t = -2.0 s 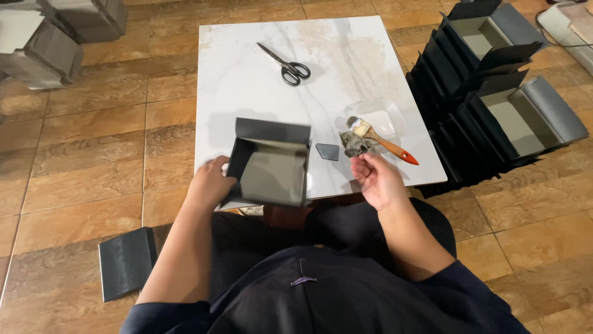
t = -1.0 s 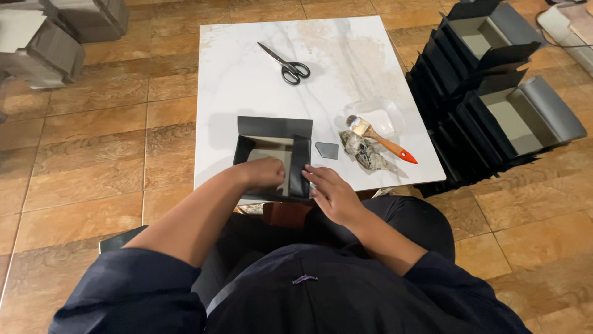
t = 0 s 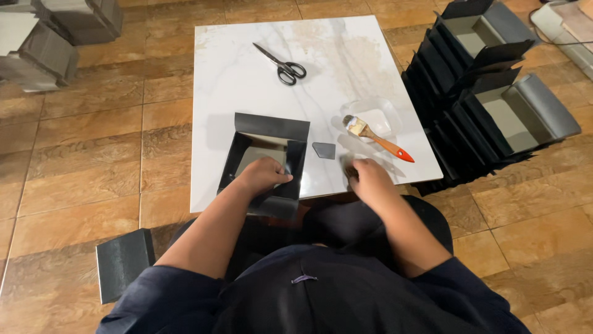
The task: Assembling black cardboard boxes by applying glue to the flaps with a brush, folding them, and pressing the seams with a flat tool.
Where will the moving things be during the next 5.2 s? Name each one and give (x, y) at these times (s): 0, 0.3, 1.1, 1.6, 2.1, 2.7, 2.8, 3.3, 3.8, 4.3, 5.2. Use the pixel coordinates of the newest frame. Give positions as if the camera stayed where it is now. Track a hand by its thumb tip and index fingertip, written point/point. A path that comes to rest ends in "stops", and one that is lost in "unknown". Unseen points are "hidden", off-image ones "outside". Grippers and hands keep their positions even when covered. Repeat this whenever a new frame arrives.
crumpled stained rag: (349, 168) (329, 178) (297, 153) (297, 155) (297, 171) (295, 148) (295, 144) (296, 145) (295, 159) (293, 174) (297, 142)
left hand: (289, 179)/(280, 184) (292, 179)/(281, 183) (290, 180)/(281, 180) (289, 178)/(282, 179) (289, 178)/(281, 180) (291, 178)/(282, 179) (290, 177)/(282, 180) (291, 177)/(283, 179) (291, 177)/(283, 178) (291, 177)/(285, 177) (278, 186)/(283, 154)
right hand: (350, 178)/(353, 165) (333, 170)/(332, 171) (304, 152)/(302, 153) (305, 155)/(302, 157) (300, 173)/(305, 178) (306, 155)/(297, 157) (303, 142)/(300, 143) (303, 142)/(301, 145) (301, 154)/(297, 159) (305, 180)/(306, 184) (301, 139)/(302, 144)

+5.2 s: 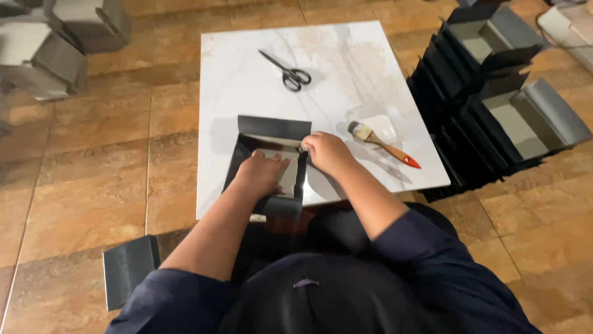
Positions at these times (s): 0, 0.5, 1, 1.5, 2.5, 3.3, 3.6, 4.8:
black cardboard box with flaps: (270, 164) (269, 163) (269, 164) (269, 164) (270, 163) (267, 164) (268, 164) (289, 145)
crumpled stained rag: (302, 149) (302, 163) (302, 176) (302, 189) (303, 194) (306, 198) (308, 199) (326, 180)
left hand: (283, 193)/(288, 160) (283, 191)/(287, 160) (282, 192)/(287, 160) (283, 193)/(288, 160) (282, 193)/(287, 159) (283, 192)/(285, 160) (269, 177)/(269, 160) (274, 153)/(278, 136)
right hand: (306, 146)/(307, 150) (308, 160)/(305, 165) (307, 177)/(308, 180) (309, 196)/(311, 196) (303, 196)/(304, 200) (308, 150)/(302, 151) (308, 192)/(306, 193) (322, 190)/(324, 188)

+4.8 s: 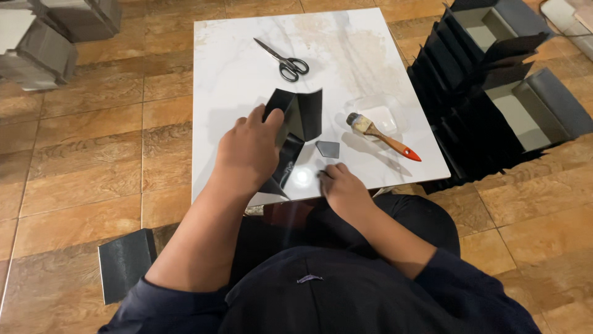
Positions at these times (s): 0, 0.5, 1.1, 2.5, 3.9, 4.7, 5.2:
crumpled stained rag: (323, 174) (278, 180) (296, 145) (291, 147) (274, 167) (269, 173) (289, 142)
right hand: (320, 184)/(322, 182) (280, 189)/(277, 187) (294, 152)/(300, 156) (290, 154)/(296, 153) (269, 185)/(279, 190) (263, 185)/(269, 190) (286, 156)/(288, 146)

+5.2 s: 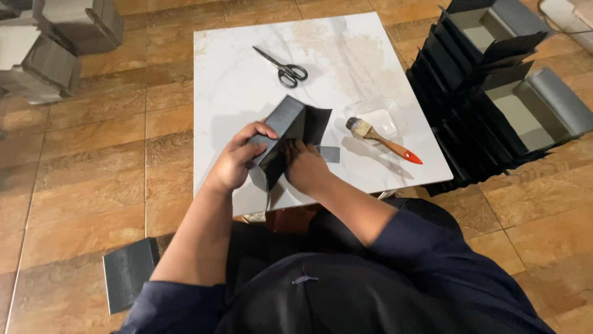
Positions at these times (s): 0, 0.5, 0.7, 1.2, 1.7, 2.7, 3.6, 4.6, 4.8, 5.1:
crumpled stained rag: (290, 148) (284, 158) (281, 162) (274, 172) (276, 170) (273, 186) (368, 161) stops
small flat gray scraper: (330, 154) (330, 154) (330, 154) (330, 154) (330, 154) (330, 154) (296, 196) (289, 158) (287, 152) hidden
right hand: (287, 163)/(289, 152) (272, 177)/(277, 171) (285, 165)/(286, 164) (272, 195)/(279, 195) (270, 175)/(272, 174) (271, 196)/(274, 206) (295, 216)/(302, 207) (288, 165)/(296, 166) (289, 164)/(297, 166) (300, 169)/(300, 170)

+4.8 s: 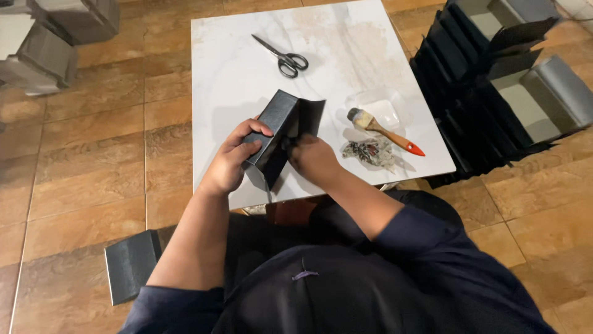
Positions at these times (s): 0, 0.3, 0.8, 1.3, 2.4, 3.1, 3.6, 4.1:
black cardboard box with flaps: (278, 137) (278, 136) (277, 136) (276, 135) (269, 157) (259, 170) (253, 179) (257, 173)
left hand: (259, 146)/(267, 135) (261, 147)/(267, 137) (259, 148)/(267, 137) (258, 147)/(265, 137) (246, 176)/(259, 160) (234, 192)/(247, 177) (228, 202)/(240, 188) (231, 194)/(243, 183)
right hand: (290, 156)/(298, 158) (301, 161)/(301, 162) (282, 191)/(282, 188) (294, 153)/(297, 155) (272, 193)/(267, 195) (269, 197)/(275, 198) (273, 195)/(275, 197) (261, 192)/(264, 196)

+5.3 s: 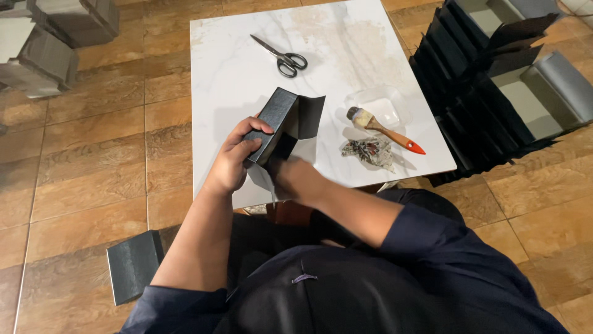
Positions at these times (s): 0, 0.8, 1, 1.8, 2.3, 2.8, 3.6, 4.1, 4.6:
black cardboard box with flaps: (277, 135) (277, 136) (276, 131) (274, 131) (274, 130) (276, 129) (276, 132) (276, 133) (244, 145)
small flat gray scraper: hidden hidden hidden (289, 138) hidden hidden hidden (290, 139) (322, 145)
left hand: (259, 147)/(269, 136) (261, 144)/(271, 133) (261, 144)/(270, 133) (260, 140)/(269, 129) (257, 140)/(266, 129) (262, 138)/(270, 127) (262, 140)/(270, 131) (261, 140)/(269, 129) (196, 167)/(201, 154)
right hand: (281, 174)/(278, 176) (297, 150)/(306, 145) (287, 144)/(295, 139) (292, 149)/(298, 150) (283, 164)/(285, 165) (283, 166)/(285, 165) (276, 195)/(274, 192) (293, 149)/(299, 150) (312, 157)/(308, 149)

